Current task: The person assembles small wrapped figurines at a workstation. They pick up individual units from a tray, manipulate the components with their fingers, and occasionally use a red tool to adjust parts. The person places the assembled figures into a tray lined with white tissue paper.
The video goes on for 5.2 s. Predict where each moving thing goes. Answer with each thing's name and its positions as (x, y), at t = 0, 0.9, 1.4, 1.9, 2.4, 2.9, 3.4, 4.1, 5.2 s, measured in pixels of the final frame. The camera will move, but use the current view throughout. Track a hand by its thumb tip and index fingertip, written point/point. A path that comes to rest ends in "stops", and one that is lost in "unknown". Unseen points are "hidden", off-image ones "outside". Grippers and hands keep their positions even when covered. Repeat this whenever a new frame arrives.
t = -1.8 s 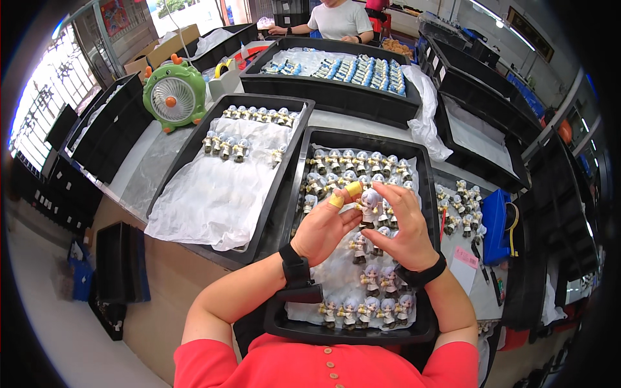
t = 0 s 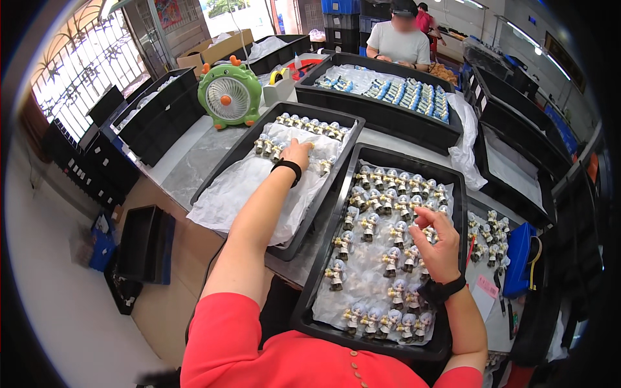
white-haired figurine: (391, 261) (392, 266) (394, 238) (405, 225) (404, 236) (391, 243) (401, 239) stops
left hand: (303, 158)/(307, 146) (342, 197)/(349, 180) (387, 257)/(383, 215) (408, 239)/(410, 205) (390, 221)/(405, 216) (378, 233)/(392, 225) (386, 228)/(398, 223) (395, 228)/(410, 231) (391, 233)/(408, 219)
right hand: (415, 230)/(420, 211) (392, 279)/(391, 247) (391, 260)/(405, 209) (401, 247)/(427, 197) (397, 257)/(428, 203) (388, 266)/(415, 203) (392, 263)/(424, 199) (384, 266)/(414, 206) (392, 253)/(412, 208)

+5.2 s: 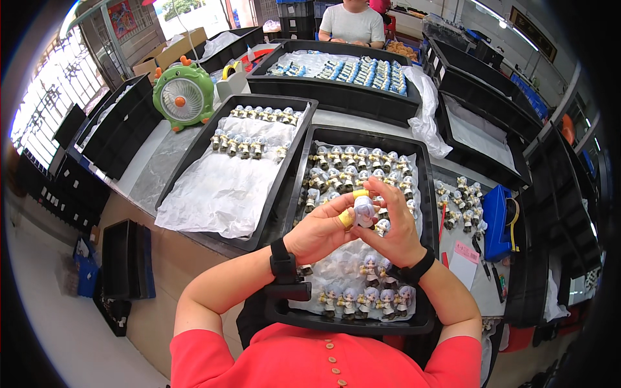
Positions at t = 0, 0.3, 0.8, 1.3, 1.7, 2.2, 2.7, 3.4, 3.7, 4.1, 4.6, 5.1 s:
white-haired figurine: (364, 211) (364, 212) (365, 210) (367, 211) (360, 219) (262, 140) (272, 144) (269, 150) stops
white-haired figurine: (370, 269) (370, 269) (370, 269) (370, 269) (370, 269) (370, 269) (370, 269) (365, 255) (346, 234) (342, 200) (332, 217) (322, 230)
left hand: (351, 209)/(369, 193) (349, 204)/(366, 194) (352, 208)/(366, 196) (353, 208)/(370, 196) (353, 217)/(363, 199) (269, 139)/(263, 126) (277, 148)/(274, 134) (335, 248)/(344, 214) (347, 254)/(345, 208) (343, 211)/(342, 176) (333, 230)/(331, 193) (316, 231)/(324, 207)
right hand: (358, 230)/(370, 181) (352, 241)/(364, 186) (352, 245)/(365, 188) (354, 246)/(365, 186) (351, 249)/(359, 193) (365, 224)/(372, 183) (366, 218)/(369, 191) (371, 270)/(358, 245) (351, 251)/(341, 200) (342, 231)/(357, 168) (337, 247)/(347, 181) (329, 259)/(340, 188)

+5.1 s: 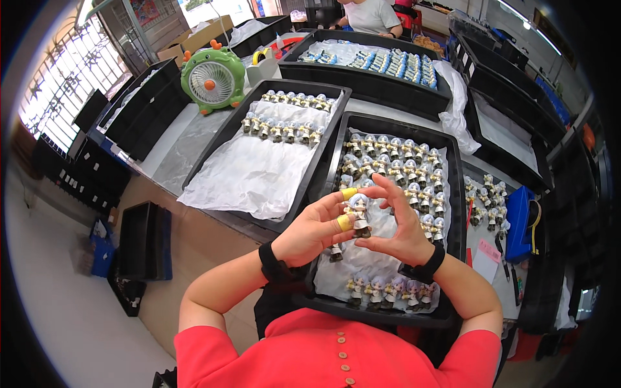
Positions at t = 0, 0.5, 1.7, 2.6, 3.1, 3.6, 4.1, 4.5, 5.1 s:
white-haired figurine: (358, 214) (350, 225) (348, 225) (348, 226) (345, 217) (345, 217) (343, 208) (351, 203) (357, 204)
left hand: (352, 215)/(358, 193) (345, 221)/(356, 211) (346, 235)/(360, 207) (333, 219)/(351, 204) (331, 212)/(342, 197) (329, 212)/(339, 198) (336, 223)/(333, 190) (339, 221)/(336, 189) (361, 207)/(360, 182)
right hand: (361, 245)/(376, 174) (351, 252)/(359, 194) (350, 244)/(357, 186) (357, 232)/(357, 200) (356, 242)/(363, 205) (355, 244)/(364, 215) (362, 233)/(366, 213) (370, 221)/(362, 200) (367, 226)/(361, 196)

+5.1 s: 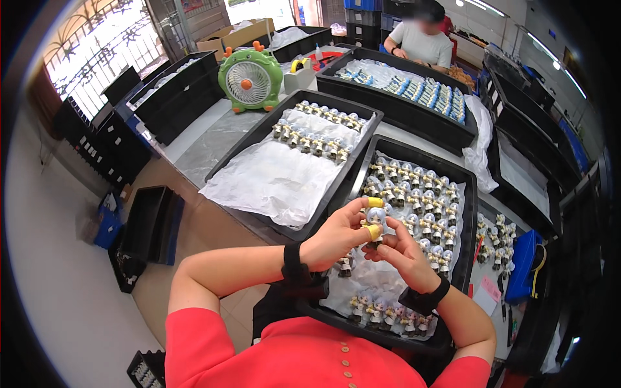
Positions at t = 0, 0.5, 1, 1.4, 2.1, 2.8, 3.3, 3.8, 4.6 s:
white-haired figurine: (376, 225) (271, 130) (261, 149) (250, 168) (258, 187) (278, 147) hidden hidden hidden
white tissue paper sheet: (272, 182) (272, 182) (272, 182) (272, 182) (296, 135) (329, 108) (330, 109) (313, 149) (307, 162)
left hand: (379, 229)/(382, 205) (276, 133)/(274, 127) (263, 152)/(263, 144) (245, 172)/(254, 156) (249, 190)/(263, 178) (272, 143)/(274, 142) (272, 139)/(275, 135) (282, 141)/(275, 131) (314, 194)/(322, 176)
right hand: (381, 248)/(379, 219) (379, 252)/(381, 216) (379, 254)/(376, 230) (313, 235)/(315, 217) (363, 123)/(363, 127) (392, 118)/(401, 117) (392, 127)/(404, 124) (400, 149)/(404, 143) (328, 199)/(328, 186)

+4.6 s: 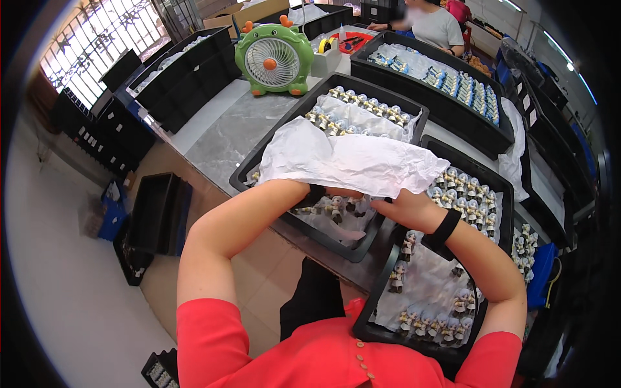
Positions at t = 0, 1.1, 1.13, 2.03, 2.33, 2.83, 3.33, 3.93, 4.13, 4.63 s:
white-haired figurine: hidden hidden hidden hidden hidden hidden (440, 231) (437, 229) (439, 231) (458, 219)
white-haired figurine: (359, 205) (348, 200) (346, 200) (350, 204) hidden hidden hidden hidden hidden hidden
white tissue paper sheet: (349, 162) (344, 162) (343, 161) (338, 163) (342, 166) (338, 102) (372, 108) (321, 176) stops
left hand: (357, 199)/(363, 176) (342, 212)/(339, 205) (340, 210)/(337, 201) (327, 223)/(347, 210) (302, 202)/(305, 176) (353, 148)/(364, 110) (390, 132)/(399, 118) (429, 245)/(423, 214) (446, 250)/(444, 210) (471, 242)/(465, 194)
right hand: (375, 207)/(374, 191) (348, 218)/(349, 215) (346, 219)/(348, 218) (358, 232)/(352, 216) (391, 227)/(379, 201) (443, 263)/(438, 240) (438, 245)/(440, 221) (440, 254)/(450, 216) (438, 257)/(452, 227) (456, 246)/(482, 209)

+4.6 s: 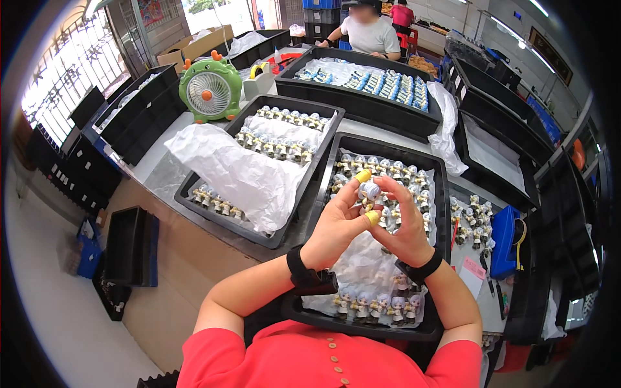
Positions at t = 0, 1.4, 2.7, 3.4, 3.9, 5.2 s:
white-haired figurine: (369, 197) (370, 206) (362, 212) (351, 216) (227, 220) (254, 159)
white tissue paper sheet: (238, 175) (238, 175) (238, 175) (238, 175) (238, 175) (274, 123)
left hand: (378, 213)/(368, 172) (356, 198)/(371, 186) (343, 195)/(372, 197) (351, 202)/(366, 195) (232, 228)/(234, 218) (254, 159)/(252, 148)
right hand: (371, 223)/(382, 180) (367, 234)/(389, 170) (360, 240)/(380, 173) (371, 223)/(384, 174) (322, 245)/(321, 239) (318, 155)/(330, 127)

